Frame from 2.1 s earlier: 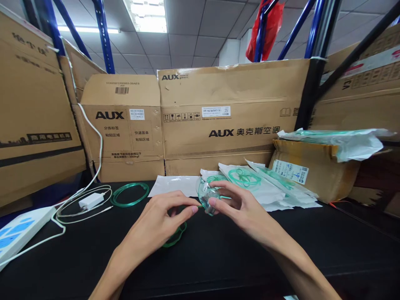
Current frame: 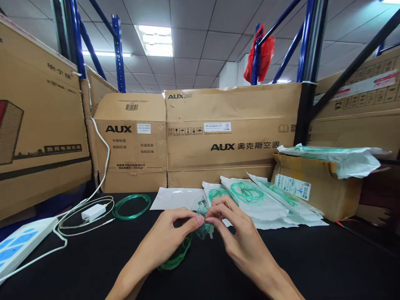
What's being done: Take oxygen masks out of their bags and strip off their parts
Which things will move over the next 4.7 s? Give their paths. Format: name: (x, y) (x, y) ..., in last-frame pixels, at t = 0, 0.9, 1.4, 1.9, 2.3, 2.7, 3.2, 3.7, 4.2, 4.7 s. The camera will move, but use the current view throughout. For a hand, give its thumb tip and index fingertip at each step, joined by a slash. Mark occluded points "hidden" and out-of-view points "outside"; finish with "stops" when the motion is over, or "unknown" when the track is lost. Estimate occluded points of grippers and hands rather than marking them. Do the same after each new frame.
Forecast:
clear oxygen mask: (204, 220) (198, 222) (190, 212) (213, 205) (219, 203) (217, 203) (219, 203) (215, 221) (209, 223) (205, 242)
green elastic strap: (177, 257) (181, 270) (191, 265) (195, 262) (203, 233) (204, 236) (216, 252) (204, 253) (204, 260) (201, 269)
left hand: (205, 216)/(208, 225) (203, 223)/(205, 218) (193, 217)/(195, 210) (200, 226)/(195, 209) (191, 236)/(200, 234) (185, 237)/(194, 222) (195, 246)/(195, 253) (194, 219)/(196, 221) (197, 219)/(197, 223) (198, 220)/(198, 227)
right hand: (212, 214)/(208, 223) (219, 209)/(217, 218) (224, 203)/(226, 206) (208, 206)/(211, 198) (215, 199)/(218, 194) (216, 205)/(215, 197) (218, 207)/(215, 197) (215, 229)/(210, 219) (209, 235)/(202, 219) (210, 256)/(202, 239)

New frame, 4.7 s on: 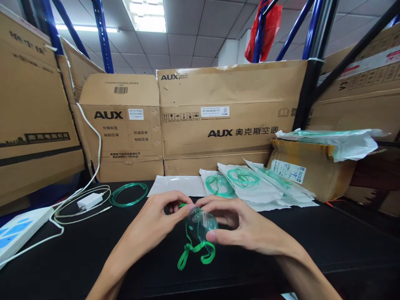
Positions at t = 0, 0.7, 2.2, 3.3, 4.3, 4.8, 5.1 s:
clear oxygen mask: (201, 225) (204, 220) (202, 206) (200, 215) (192, 207) (190, 212) (190, 214)
green elastic strap: (196, 251) (197, 254) (189, 224) (185, 224) (197, 197) (199, 199) (198, 193)
left hand: (194, 205)/(194, 211) (199, 213)/(205, 211) (192, 201)/(197, 194) (203, 205)/(205, 191) (192, 205)/(190, 201) (189, 206)/(186, 204) (190, 196)/(188, 201)
right hand: (206, 238)/(198, 223) (206, 233)/(196, 221) (201, 225)/(200, 192) (203, 200)/(201, 203) (228, 181)/(230, 185) (224, 187)/(224, 191) (212, 193)/(213, 194)

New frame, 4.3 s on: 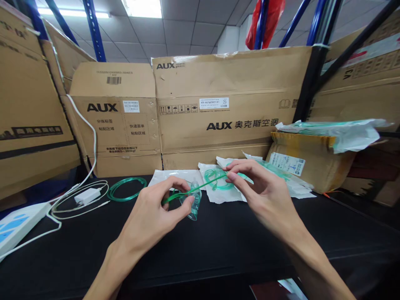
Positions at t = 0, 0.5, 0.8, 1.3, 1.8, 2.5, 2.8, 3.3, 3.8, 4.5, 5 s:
clear oxygen mask: (191, 200) (189, 204) (189, 207) (193, 197) (212, 193) (206, 225) (204, 225) (210, 227) (226, 194) (207, 205) (199, 219)
green elastic strap: (195, 189) (197, 191) (196, 186) (184, 204) (196, 198) (186, 236) (187, 237) (187, 237) (224, 213) (211, 234) (197, 239)
coiled green oxygen tubing: (127, 189) (127, 189) (127, 189) (127, 189) (127, 189) (127, 189) (129, 187) (144, 229) (174, 236) (194, 252) (194, 250)
left hand: (190, 198)/(188, 194) (187, 199)/(184, 197) (188, 189)/(187, 194) (188, 183)/(188, 170) (189, 206)/(192, 186) (164, 241)/(168, 238) (136, 198)/(138, 192) (153, 254)/(168, 249) (179, 211)/(186, 210) (179, 217)/(178, 217) (176, 216)/(181, 212)
right hand: (228, 173)/(229, 177) (223, 179)/(223, 183) (211, 186)/(212, 186) (189, 201)/(194, 201) (214, 188)/(211, 185) (204, 230)/(198, 212) (203, 231)/(199, 211) (209, 234)/(204, 212) (216, 196)/(215, 184) (200, 197)/(202, 206) (191, 206)/(196, 216)

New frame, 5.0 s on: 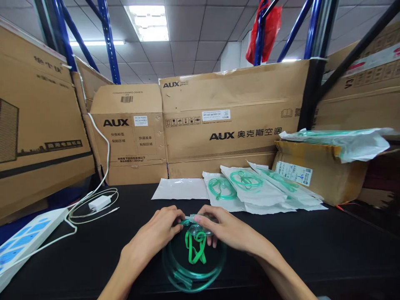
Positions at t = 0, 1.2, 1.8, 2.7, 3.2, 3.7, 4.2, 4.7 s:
clear oxygen mask: (200, 228) (206, 217) (202, 216) (204, 215) (203, 214) (200, 216) (201, 217) (200, 220)
green elastic strap: (196, 247) (190, 235) (192, 229) (195, 228) (197, 232) (190, 236) (189, 240) (189, 245)
coiled green oxygen tubing: (194, 258) (184, 248) (181, 245) (181, 244) (184, 242) (182, 243) (181, 241) (179, 241)
left hand: (179, 225)/(184, 221) (185, 216)/(188, 216) (190, 212)/(192, 218) (193, 211)/(194, 220) (192, 208)/(196, 215) (190, 208)/(193, 208) (189, 208)/(193, 207) (187, 209)/(191, 213)
right hand: (193, 215)/(197, 225) (195, 223)/(197, 215) (196, 221)/(195, 215) (200, 217)/(196, 218) (197, 208)/(201, 220) (194, 208)/(205, 223) (194, 208)/(208, 225) (195, 212)/(208, 230)

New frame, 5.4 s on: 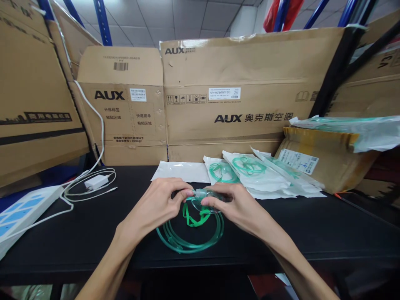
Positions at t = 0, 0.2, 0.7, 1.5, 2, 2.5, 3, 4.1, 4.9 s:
clear oxygen mask: (208, 200) (208, 197) (207, 191) (208, 193) (208, 198) (205, 199) (205, 195) (207, 197) (206, 193)
green elastic strap: (197, 217) (197, 211) (199, 199) (199, 204) (202, 212) (201, 214) (201, 210) (198, 217) (199, 203)
right hand: (199, 198)/(200, 201) (198, 201)/(197, 196) (206, 197)/(198, 181) (205, 197)/(199, 192) (203, 197)/(201, 199) (200, 199)/(199, 195) (197, 195)/(202, 200) (198, 194)/(208, 204) (200, 197)/(198, 186)

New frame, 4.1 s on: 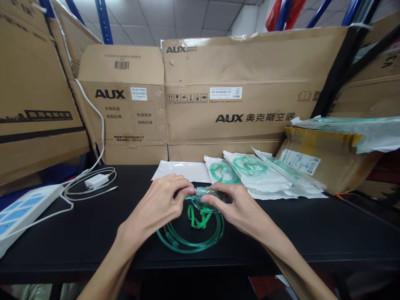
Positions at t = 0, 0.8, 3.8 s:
clear oxygen mask: (208, 197) (207, 193) (192, 197)
green elastic strap: (199, 217) (200, 203) (196, 207)
left hand: (189, 187)/(192, 197) (192, 188)/(191, 200) (177, 209)/(182, 203)
right hand: (199, 194)/(209, 205) (201, 197)/(199, 186) (191, 266)/(193, 257)

